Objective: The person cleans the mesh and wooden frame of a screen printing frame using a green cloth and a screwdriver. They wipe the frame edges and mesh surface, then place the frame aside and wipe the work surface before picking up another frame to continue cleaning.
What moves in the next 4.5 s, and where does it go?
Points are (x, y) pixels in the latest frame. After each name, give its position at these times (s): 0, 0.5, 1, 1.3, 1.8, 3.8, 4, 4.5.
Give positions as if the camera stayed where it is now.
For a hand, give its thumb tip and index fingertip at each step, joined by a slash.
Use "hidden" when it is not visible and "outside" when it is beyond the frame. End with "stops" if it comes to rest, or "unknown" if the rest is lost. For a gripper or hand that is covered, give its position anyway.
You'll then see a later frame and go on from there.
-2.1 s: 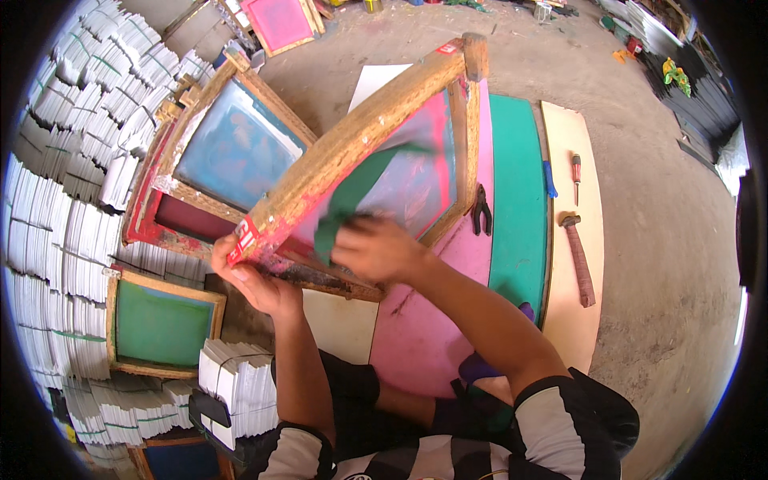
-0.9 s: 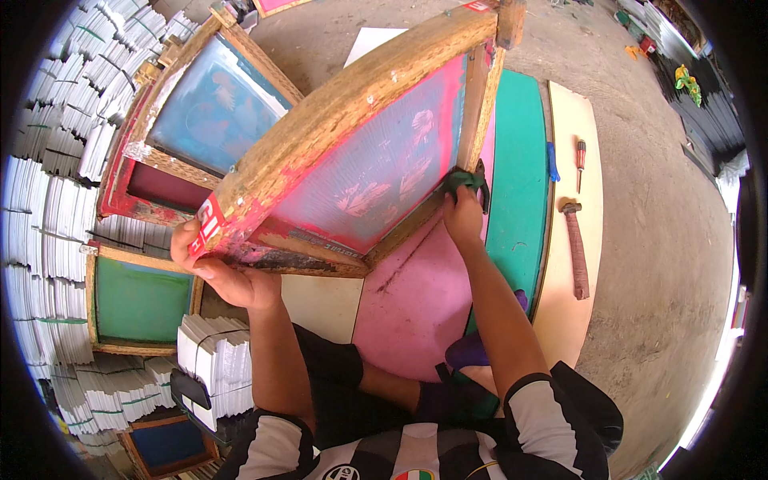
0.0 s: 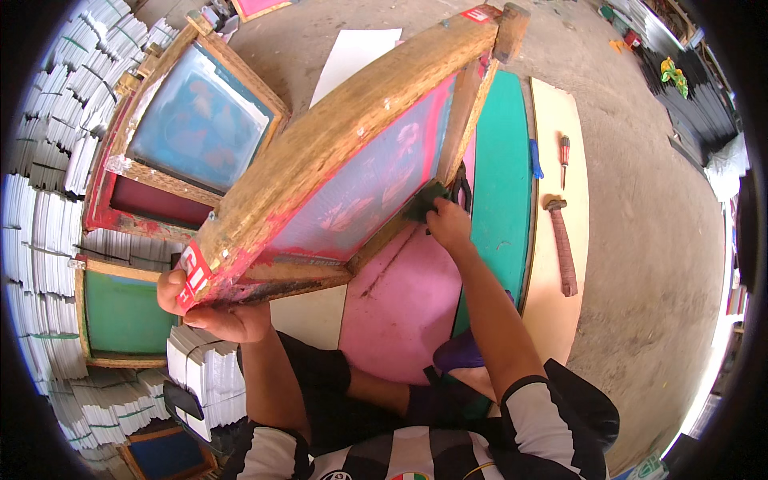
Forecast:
wooden screen printing frame with pink-edged mesh and red tape: (358, 162) (365, 164) (370, 177) (361, 176) (365, 192) (390, 228) (396, 226) (395, 219)
dark green cloth: (426, 199) (441, 183) (440, 190) (438, 197) (410, 225) (403, 243) (403, 243) (392, 237)
left hand: (186, 333)/(173, 275) (190, 333)/(179, 280) (203, 345)/(192, 293) (199, 347)/(189, 293) (217, 373)/(198, 311) (247, 397)/(227, 343) (250, 400)/(230, 342) (251, 403)/(234, 340)
right hand: (434, 212)/(437, 207) (442, 199)/(443, 192) (430, 203)/(437, 197) (428, 215)/(432, 210) (395, 248)/(397, 241) (367, 267)/(360, 257) (368, 269)/(361, 264) (397, 242)/(399, 238)

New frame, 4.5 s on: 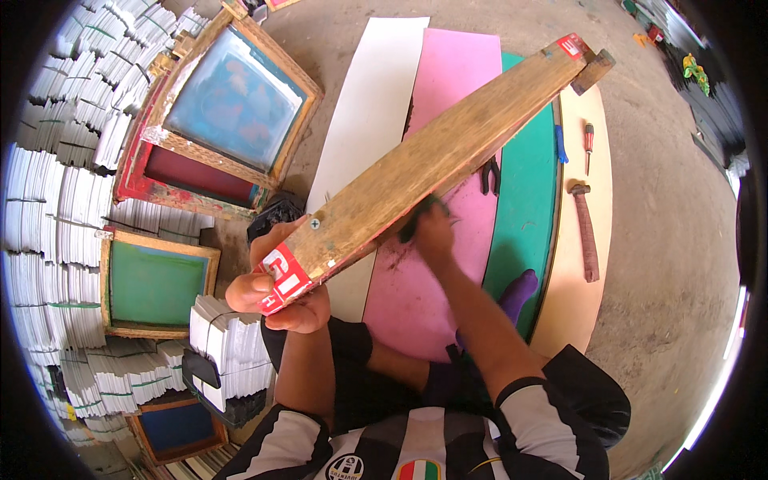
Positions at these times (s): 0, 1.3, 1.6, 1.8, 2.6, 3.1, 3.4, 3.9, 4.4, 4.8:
wooden screen printing frame with pink-edged mesh and red tape: (420, 172) (423, 154) (429, 153) (428, 151) (430, 150) (419, 151) (419, 158) (415, 159) (417, 149) (411, 144)
dark green cloth: (418, 216) (456, 183) (448, 189) (458, 178) (457, 178) (420, 213) (409, 221) (410, 213) (463, 170) (459, 171)
left hand: (274, 344)/(265, 281) (245, 322)/(236, 272) (253, 322)/(241, 273) (250, 320)/(236, 272) (248, 328)/(239, 273) (253, 316)/(244, 257) (264, 333)/(258, 264) (271, 312)/(249, 250) (264, 312)/(252, 248) (248, 309)/(239, 247)
right hand: (422, 221)/(424, 217) (467, 186)/(469, 185) (460, 183)/(465, 181) (453, 183)/(462, 186) (450, 190)/(456, 186) (408, 233)/(410, 227) (397, 242)/(399, 232) (402, 236)/(403, 231) (456, 181)/(459, 177) (449, 188)/(457, 180)

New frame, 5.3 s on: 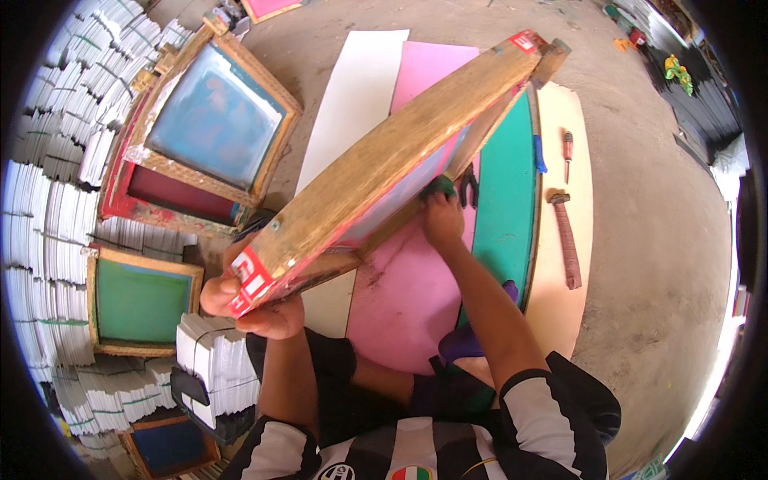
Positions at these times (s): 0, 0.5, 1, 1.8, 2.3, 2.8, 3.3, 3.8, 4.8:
wooden screen printing frame with pink-edged mesh and red tape: (388, 170) (383, 183) (377, 178) (388, 178) (426, 213) (402, 261) (401, 269) (423, 260) (380, 251)
dark green cloth: (439, 187) (389, 245) (400, 242) (430, 235) (490, 239) stops
left hand: (237, 333)/(226, 280) (258, 336)/(239, 276) (250, 333)/(232, 269) (266, 333)/(241, 247) (300, 339)/(281, 253) (273, 270)/(298, 252) (315, 296)/(318, 269) (302, 229)/(325, 218) (271, 230)/(293, 216)
right hand: (424, 212)/(429, 204) (378, 266)/(366, 255) (372, 258)/(365, 254) (445, 225)/(445, 214) (565, 158)/(527, 167) (518, 247)/(495, 238) (485, 263)/(480, 253) (512, 260)/(508, 244) (523, 255)/(517, 213)

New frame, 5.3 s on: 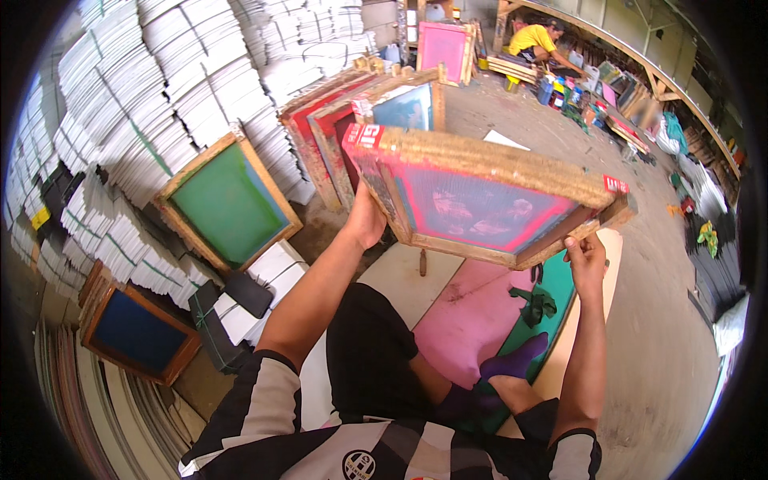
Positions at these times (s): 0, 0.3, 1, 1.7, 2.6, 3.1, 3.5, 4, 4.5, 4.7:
wooden screen printing frame with pink-edged mesh and red tape: (478, 202) (413, 163) (243, 188) (231, 221) (231, 211) stops
dark green cloth: (536, 305) (536, 305) (536, 305) (536, 305) (536, 305) (536, 305) (534, 303) (523, 286) (569, 253) (563, 249)
screwdriver with worn brownish-red handle: (422, 260) (422, 260) (422, 260) (422, 260) (422, 260) (422, 260) (417, 250) (516, 242) stops
black pliers: (536, 272) (536, 272) (536, 272) (536, 272) (536, 272) (536, 272) (536, 272) (537, 262) (582, 236) (585, 240)
left hand: (364, 166)/(394, 168) (274, 154)/(314, 145) (161, 225)/(178, 206) (176, 258)/(192, 249) (201, 208)/(186, 224) (424, 241)/(411, 230) (425, 265)/(414, 251) (509, 255)/(511, 243) stops
right hand: (568, 236)/(569, 231) (521, 190)/(520, 188) (320, 160)/(325, 159) (279, 188)/(284, 180) (278, 198)/(289, 172) (436, 247)/(451, 235) (528, 310)/(546, 302) (523, 276)/(537, 281) (574, 249)/(583, 255) (565, 254)/(571, 247)

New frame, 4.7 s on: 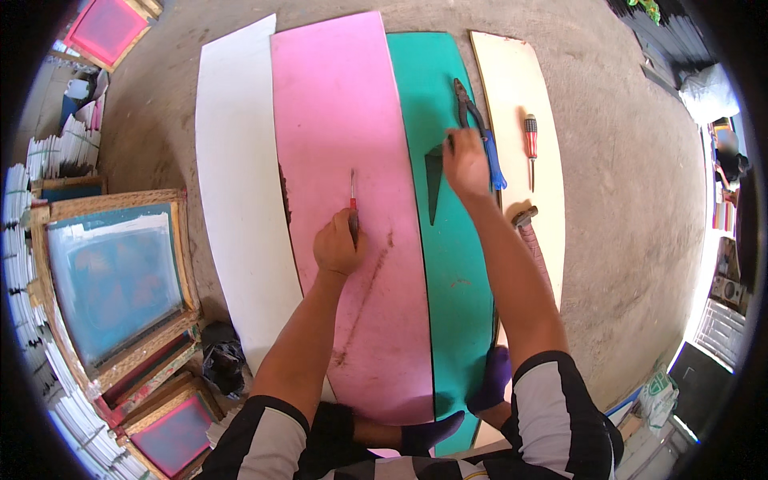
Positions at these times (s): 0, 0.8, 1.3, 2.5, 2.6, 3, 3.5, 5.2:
dark green cloth: (437, 166) (442, 250) (486, 304) (343, 380) (343, 380) (346, 361) (370, 364) (311, 376)
left hand: (358, 230)/(351, 211) (354, 241)/(336, 219) (323, 330)/(311, 316) (262, 313)/(254, 305) (263, 314)/(255, 307) (271, 311)/(262, 305) (263, 312)/(254, 305) (236, 301)/(240, 295)
right hand: (445, 147)/(450, 127) (458, 250)/(447, 232) (500, 296)/(503, 279) (353, 345)/(352, 334) (345, 339)/(341, 325) (366, 363)/(358, 353) (380, 365)/(378, 357) (323, 377)/(328, 371)

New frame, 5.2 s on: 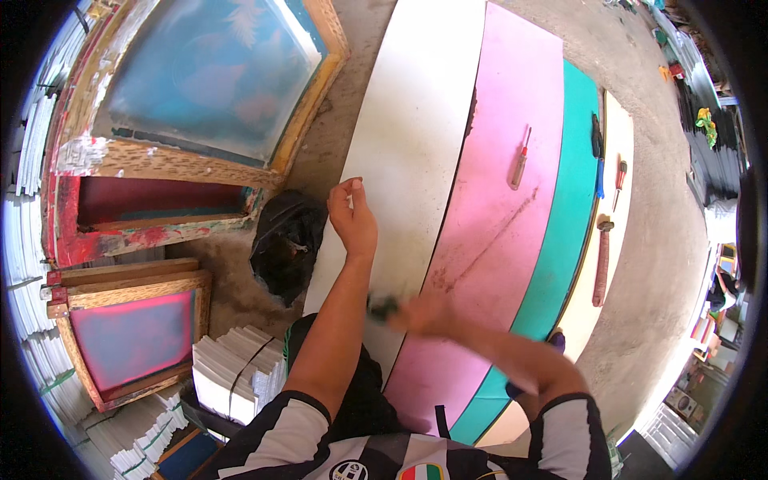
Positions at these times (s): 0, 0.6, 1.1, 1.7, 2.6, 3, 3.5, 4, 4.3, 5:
dark green cloth: (384, 308) (409, 279) (451, 202) (496, 209) (443, 251) (380, 302) (370, 243) (399, 332) (475, 160) (472, 315)
screwdriver with worn brownish-red handle: (520, 161) (520, 161) (520, 161) (516, 141) (408, 211) (365, 200) (341, 192) (345, 193) (389, 192) (444, 233)
left hand: (355, 184)/(358, 182) (367, 182)/(366, 183) (388, 192)/(383, 190) (519, 139)/(505, 138) (403, 203)/(405, 203) (360, 190)/(361, 188) (344, 187)/(344, 189) (343, 184)/(342, 185) (391, 195)/(388, 195) (440, 241)/(432, 230)
right hand: (395, 315)/(400, 310) (425, 287)/(428, 279) (456, 231)/(460, 230) (493, 239)/(493, 233) (468, 239)/(469, 238) (399, 288)/(397, 283) (395, 235)/(394, 231) (413, 289)/(418, 282) (481, 193)/(479, 188) (483, 319)/(487, 317)

